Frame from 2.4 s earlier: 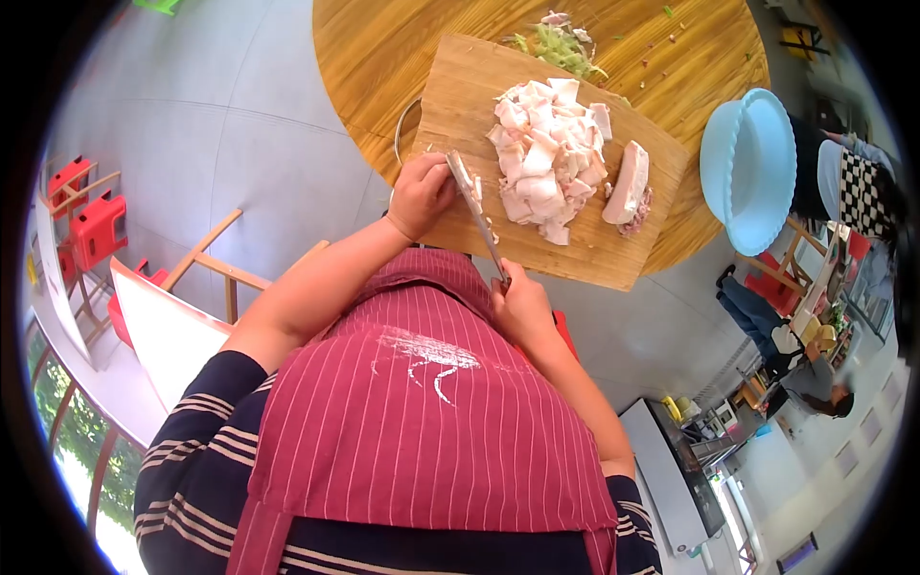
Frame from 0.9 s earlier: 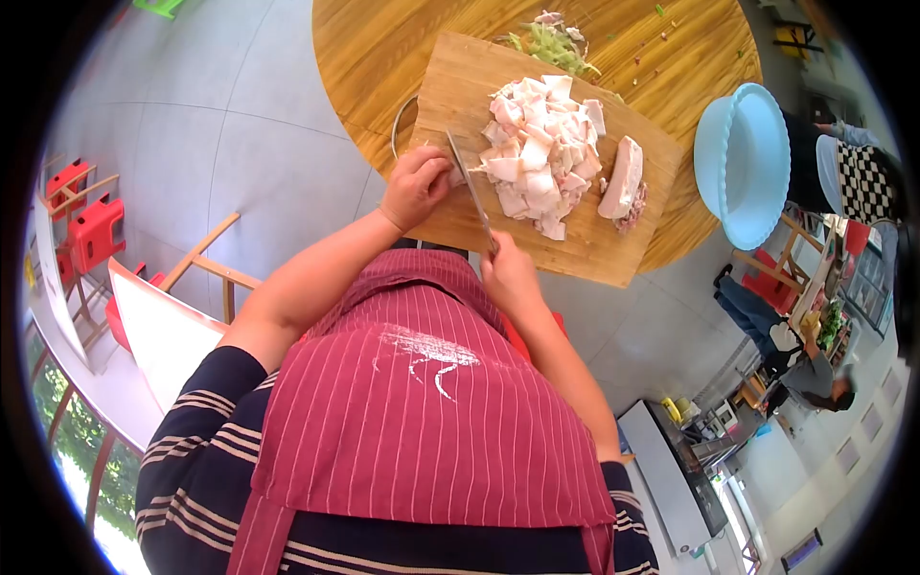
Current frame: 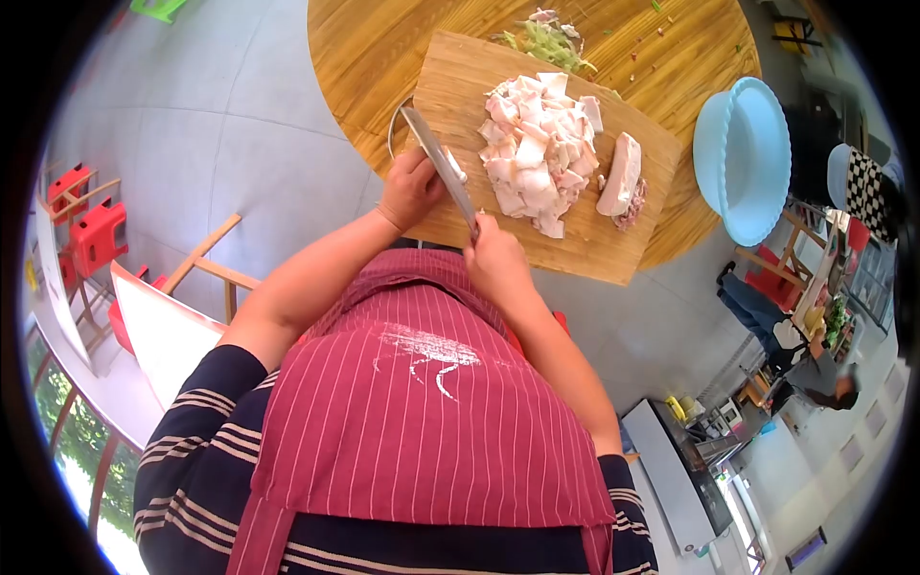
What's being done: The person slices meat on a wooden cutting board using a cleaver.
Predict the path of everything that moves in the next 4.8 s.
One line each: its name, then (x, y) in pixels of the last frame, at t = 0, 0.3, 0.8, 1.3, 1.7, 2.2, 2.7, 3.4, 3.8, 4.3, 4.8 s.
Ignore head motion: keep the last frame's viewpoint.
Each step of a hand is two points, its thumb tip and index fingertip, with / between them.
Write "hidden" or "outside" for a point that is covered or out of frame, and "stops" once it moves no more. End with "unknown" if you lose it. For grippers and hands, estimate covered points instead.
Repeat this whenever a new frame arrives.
steel cleaver with dark red handle: (444, 170) (466, 202) (483, 122) (502, 151) (490, 167) (475, 188) (474, 227) (471, 190) (508, 155) (465, 188) (484, 125)
short chunk of pork belly: (443, 171) (444, 171) (449, 173) (452, 167) (445, 193) (451, 177) (452, 186) (459, 179) (464, 181) (460, 178) (460, 173)
left hand: (443, 174)/(447, 157) (443, 172)/(447, 157) (445, 175)/(445, 163) (459, 173)/(450, 148) (437, 235)/(453, 227) (452, 188)/(457, 175) (458, 188)/(462, 172) (460, 183)/(464, 172) (459, 187)/(463, 177) (463, 186)/(467, 169) (456, 175)/(459, 166)
right hand: (469, 239)/(476, 225) (488, 271)/(493, 254) (484, 182)/(492, 187) (501, 227)/(509, 217) (493, 240)/(500, 227) (487, 253)/(491, 235) (492, 296)/(501, 276) (484, 257)/(489, 242) (511, 229)/(510, 227) (479, 260)/(486, 244) (483, 187)/(487, 185)

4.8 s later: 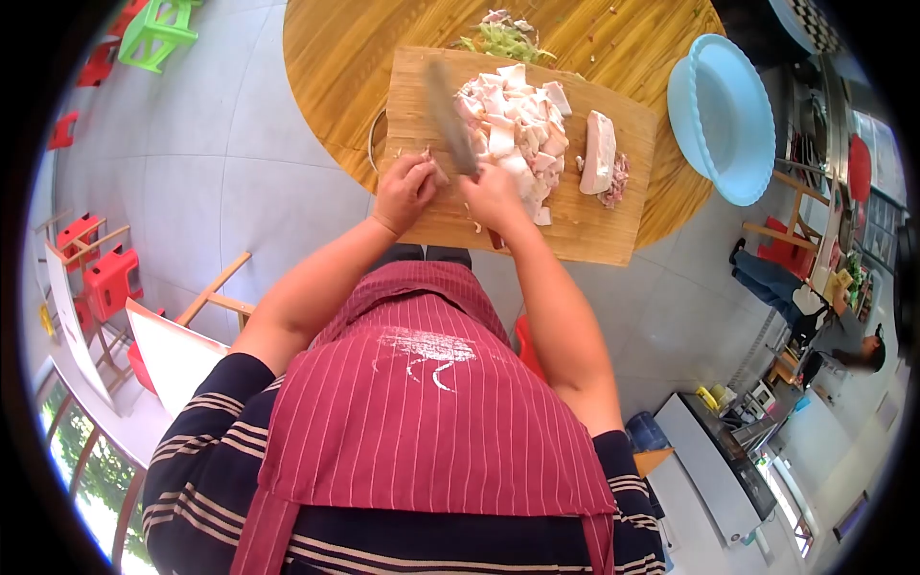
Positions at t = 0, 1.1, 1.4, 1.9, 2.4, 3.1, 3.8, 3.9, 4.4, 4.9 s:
steel cleaver with dark red handle: (451, 124) (454, 197) (410, 128) (443, 190) (439, 178) (473, 146) (436, 176) (454, 201) (469, 128) (439, 184)
right hand: (459, 182)/(464, 181) (475, 261)/(480, 251) (440, 181)/(446, 174) (472, 256)/(478, 245) (463, 246)/(470, 239) (479, 212)/(486, 211) (465, 240)/(470, 228) (477, 262)/(481, 251) (472, 187)/(476, 192) (465, 245)/(472, 235)

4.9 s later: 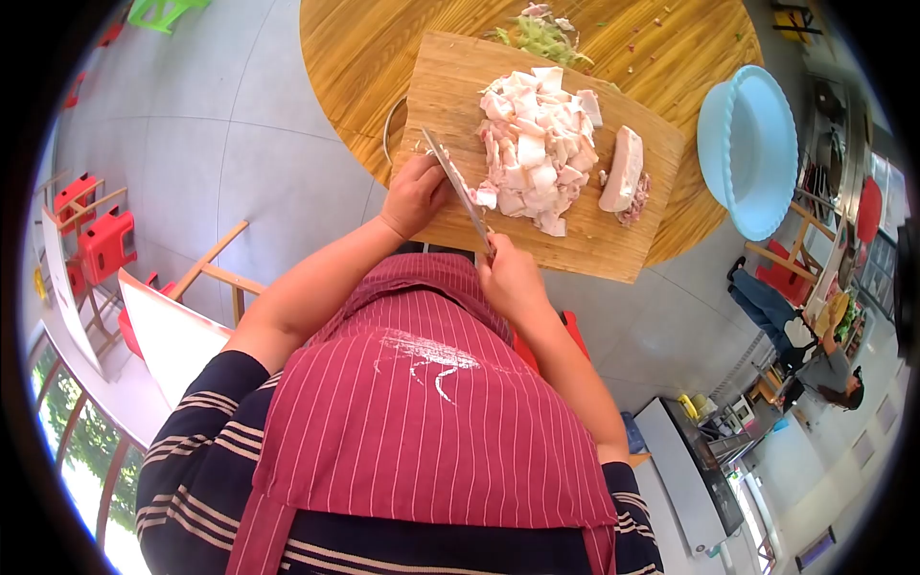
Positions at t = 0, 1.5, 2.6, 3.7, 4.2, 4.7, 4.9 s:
steel cleaver with dark red handle: (459, 185) (464, 180) (511, 146) (579, 295) (478, 198) (519, 179) (508, 176)
short chunk of pork belly: (446, 172) (447, 171) (476, 174) hidden hidden hidden hidden
long strip of pork belly: (621, 170) (621, 170) (621, 170) (636, 176) (426, 87) (445, 201) (451, 198)
left hand: (448, 180)/(450, 168) (441, 183)/(448, 170) (468, 179)/(472, 171) (610, 167)/(637, 158) (418, 120)/(409, 73) (435, 229)/(432, 182) (449, 215)/(445, 178)
right hand: (480, 253)/(487, 242) (483, 248)/(489, 239) (508, 217)/(513, 215) (540, 342)/(536, 344) (505, 258)/(506, 250) (531, 242)/(536, 231) (521, 253)/(527, 239)

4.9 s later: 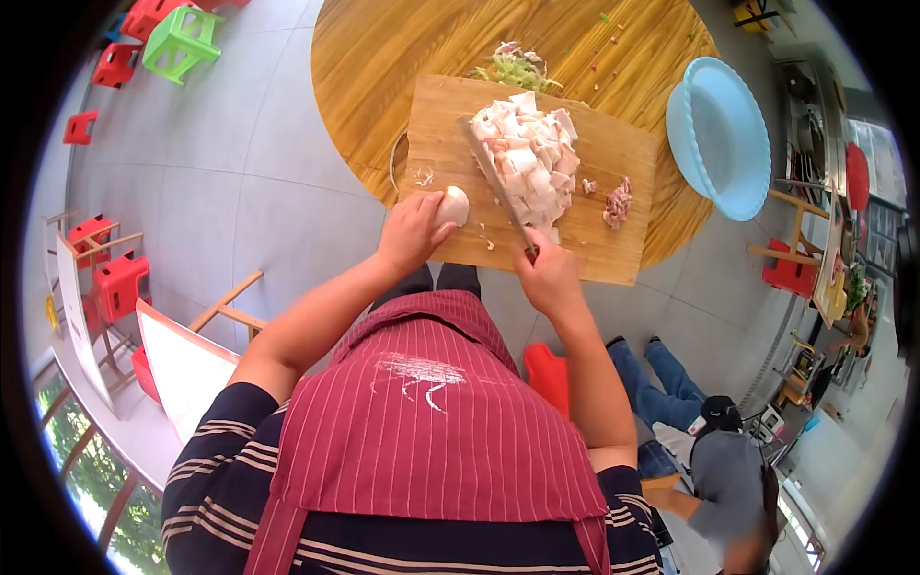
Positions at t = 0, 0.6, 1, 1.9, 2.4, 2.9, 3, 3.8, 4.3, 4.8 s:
steel cleaver with dark red handle: (496, 181) (479, 224) (472, 173) (478, 169) (476, 213) (466, 182) (467, 208) (467, 206) (485, 187) (449, 196)
left hand: (450, 228)/(443, 193) (450, 217)/(452, 189) (449, 212)/(448, 187) stops
right hand: (514, 247)/(519, 237) (521, 277)/(529, 269) (489, 222)/(493, 220) (493, 215)/(497, 214) (516, 268)/(520, 255) (502, 232)/(504, 222) (512, 258)/(514, 245) (506, 254)/(506, 239) (500, 225)/(503, 220) (495, 244)/(499, 230)

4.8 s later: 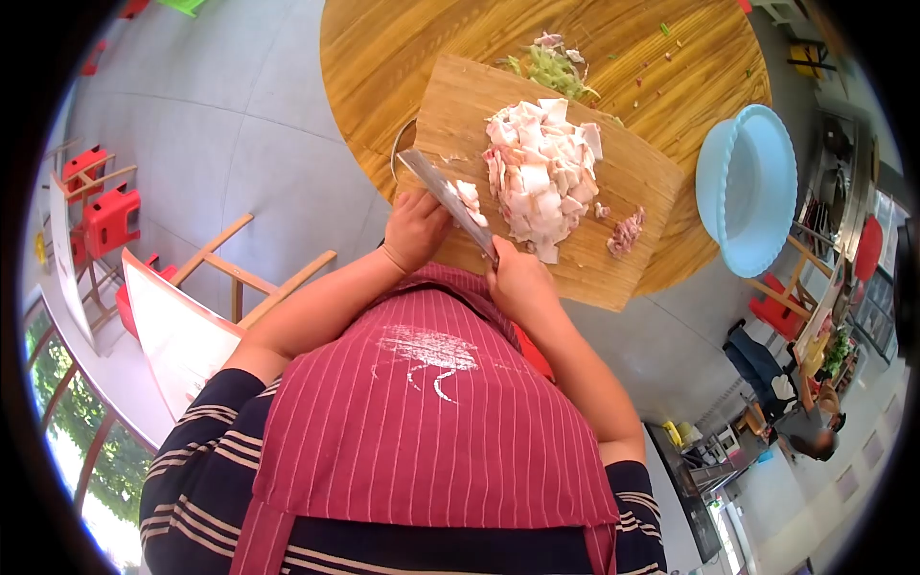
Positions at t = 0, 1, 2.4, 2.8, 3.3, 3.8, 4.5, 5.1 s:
steel cleaver with dark red handle: (451, 203) (448, 170) (458, 202) (504, 175) (474, 202) (463, 215) (449, 201) (439, 180)
right hand: (492, 265)/(498, 248) (479, 234)/(483, 223) (492, 265)/(497, 245) (516, 233)/(520, 233) (498, 263)/(510, 243) (494, 279)/(503, 264) (489, 271)/(498, 250) (478, 244)/(482, 224)

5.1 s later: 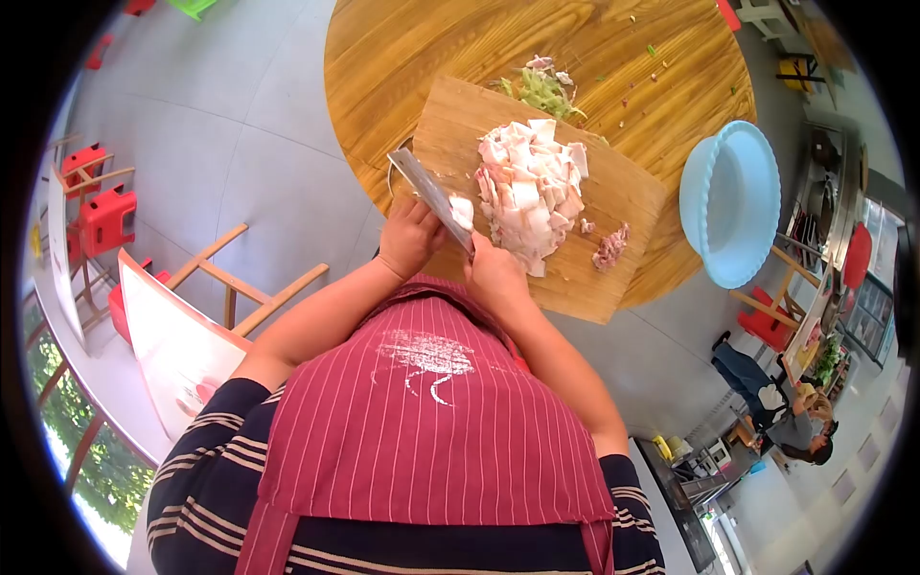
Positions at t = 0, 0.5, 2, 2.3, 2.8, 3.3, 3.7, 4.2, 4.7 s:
steel cleaver with dark red handle: (433, 196) (436, 184) (466, 241) (436, 193) (439, 187) (594, 212) (460, 232) (437, 203) (436, 192)
right hand: (469, 256)/(473, 238) (471, 241)/(476, 226) (495, 304)/(500, 286) (469, 256)/(474, 237) (471, 250)/(476, 234) (570, 264)/(564, 269) (489, 297)/(498, 277) (469, 267)/(476, 259) (466, 250)/(470, 243)

